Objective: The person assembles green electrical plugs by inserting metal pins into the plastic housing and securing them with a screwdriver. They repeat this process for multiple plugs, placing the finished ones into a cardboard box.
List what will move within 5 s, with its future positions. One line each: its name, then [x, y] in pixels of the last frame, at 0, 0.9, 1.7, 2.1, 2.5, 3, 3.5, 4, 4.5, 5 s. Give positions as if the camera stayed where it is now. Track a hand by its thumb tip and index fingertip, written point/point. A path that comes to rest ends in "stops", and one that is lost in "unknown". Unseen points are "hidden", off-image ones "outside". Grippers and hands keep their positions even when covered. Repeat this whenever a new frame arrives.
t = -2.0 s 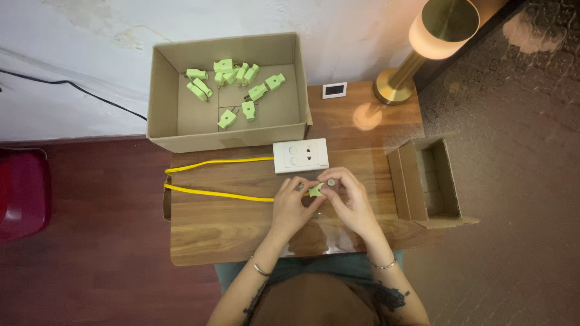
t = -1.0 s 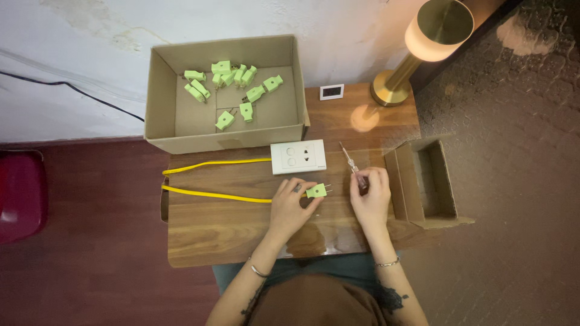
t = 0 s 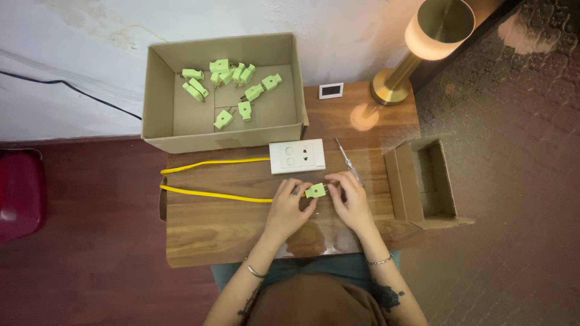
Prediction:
green plug cover half: [315, 191] [315, 196] [315, 197] [315, 198] [315, 198] [321, 186] [322, 183] [320, 184] [321, 182] [322, 179]
left hand: [313, 201]/[311, 188] [312, 208]/[312, 192] [301, 205]/[302, 200] stops
right hand: [331, 186]/[326, 178] [323, 195]/[321, 186] [315, 204]/[316, 191] [319, 206]/[318, 190] [318, 206]/[317, 192] [325, 197]/[324, 181] [331, 187]/[326, 183] stops

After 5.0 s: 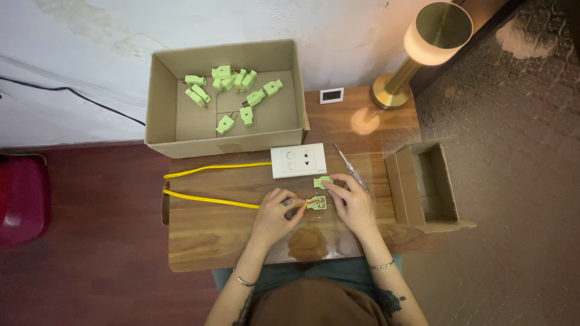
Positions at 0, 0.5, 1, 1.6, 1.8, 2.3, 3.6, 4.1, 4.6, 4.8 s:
right hand: [331, 191]/[323, 186] [335, 189]/[329, 180] [333, 200]/[331, 199] [336, 197]/[334, 197] [338, 194]/[337, 195] [336, 195]/[335, 193] [335, 201]/[336, 201] [336, 200]/[336, 198] [325, 210]/[325, 197] [325, 209]/[325, 197]

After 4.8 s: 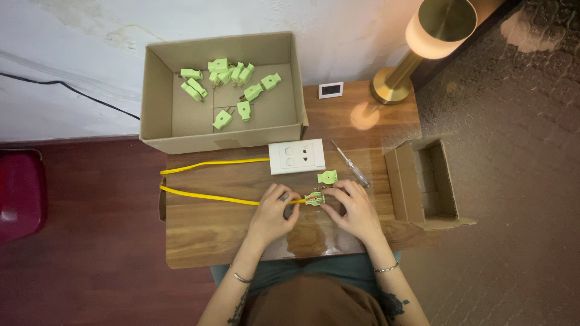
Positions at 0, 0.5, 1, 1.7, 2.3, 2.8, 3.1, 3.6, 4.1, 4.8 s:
metal plug pin: hidden hidden hidden hidden hidden [330, 189] [330, 189] [329, 191] [324, 200] [326, 201]
left hand: [297, 205]/[299, 200] [296, 206]/[296, 201] [296, 187]/[300, 184] [290, 184]/[293, 182] [312, 208]/[313, 195] stops
right hand: [323, 206]/[324, 193] [324, 206]/[324, 193] [323, 206]/[324, 193] [323, 205]/[323, 193] [323, 206]/[323, 195] [337, 194]/[334, 192] [337, 194]/[336, 191] [336, 195]/[334, 194] [328, 205]/[327, 201] [335, 195]/[332, 191]

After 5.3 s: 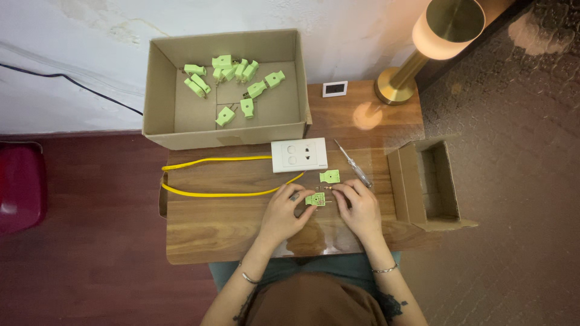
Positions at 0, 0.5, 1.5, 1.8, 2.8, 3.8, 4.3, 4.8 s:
right hand: [335, 193]/[333, 189] [336, 192]/[334, 190] [328, 198]/[327, 195] [325, 203]/[323, 198] [335, 190]/[334, 179] [340, 186]/[341, 174] [335, 188]/[339, 173] [334, 189]/[338, 175]

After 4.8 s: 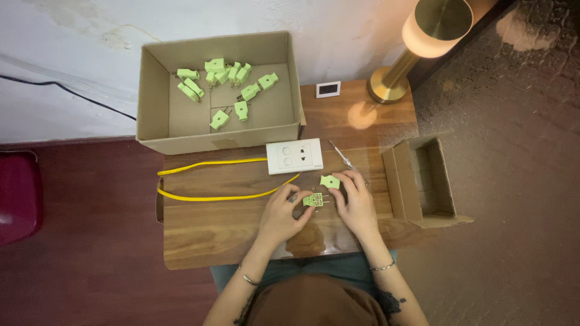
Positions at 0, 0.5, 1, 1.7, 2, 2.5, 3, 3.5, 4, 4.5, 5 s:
green plug cover half: [330, 182] [319, 198] [314, 201] [313, 201] [315, 204] [315, 203] hidden hidden hidden hidden hidden
left hand: [311, 210]/[311, 196] [309, 210]/[311, 189] [308, 210]/[313, 192] [307, 210]/[311, 195] [310, 208]/[308, 200] [310, 204]/[311, 199] [307, 208]/[309, 203] [298, 203]/[313, 192] [299, 199]/[300, 192] [299, 198]/[299, 195] [310, 204]/[311, 201]
right hand: [331, 190]/[333, 175] [321, 205]/[321, 190] [317, 207]/[314, 193] [317, 208]/[315, 195] [317, 211]/[315, 197] [321, 205]/[319, 199] [321, 207]/[323, 204] stops

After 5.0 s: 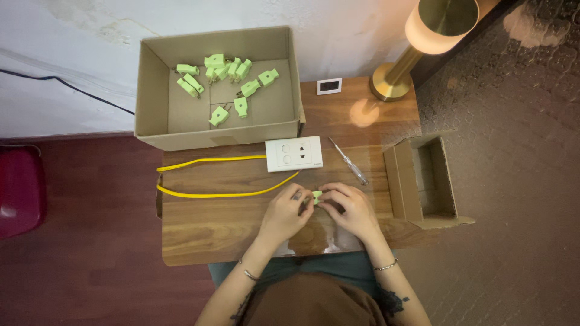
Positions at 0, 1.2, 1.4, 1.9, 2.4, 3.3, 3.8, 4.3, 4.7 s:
green plug cover half: hidden hidden [316, 199] [317, 201] [306, 186] stops
left hand: [310, 203]/[310, 199] [311, 206]/[314, 197] [310, 208]/[314, 201] [307, 207]/[314, 200] [304, 195]/[303, 185] stops
right hand: [320, 204]/[321, 201] [320, 204]/[321, 200] [320, 205]/[320, 196] [321, 206]/[322, 191] [324, 190]/[321, 186] [319, 185]/[319, 185] [316, 191]/[317, 189] [318, 190]/[319, 188] [348, 175]/[355, 166]

